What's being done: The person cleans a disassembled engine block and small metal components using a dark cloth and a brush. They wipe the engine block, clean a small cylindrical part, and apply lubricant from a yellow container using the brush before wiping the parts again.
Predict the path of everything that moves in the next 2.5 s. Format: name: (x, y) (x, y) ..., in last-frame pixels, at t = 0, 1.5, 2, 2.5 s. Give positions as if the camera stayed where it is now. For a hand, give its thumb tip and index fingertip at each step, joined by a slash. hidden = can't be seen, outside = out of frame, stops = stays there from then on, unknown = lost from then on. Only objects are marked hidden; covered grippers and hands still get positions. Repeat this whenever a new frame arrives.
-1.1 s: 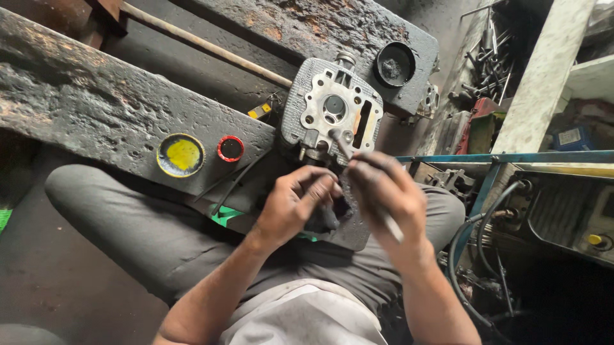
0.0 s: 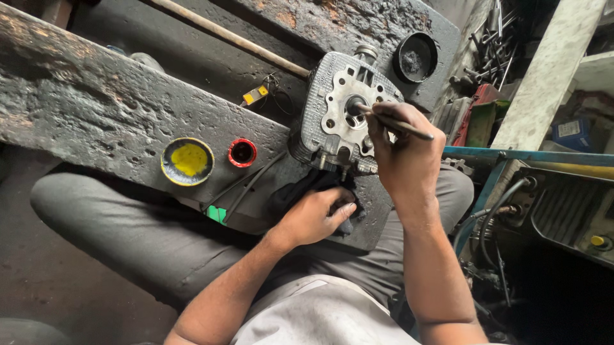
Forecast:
wooden valve lapping stick: (393, 122) (420, 127) (405, 124) (406, 125)
left hand: (354, 208)/(351, 203) (355, 210)/(353, 201) (349, 209)/(348, 201) (366, 207)/(353, 170)
right hand: (371, 116)/(377, 107) (440, 158)/(447, 147) (402, 128)/(419, 121) (507, 73)/(441, 101)

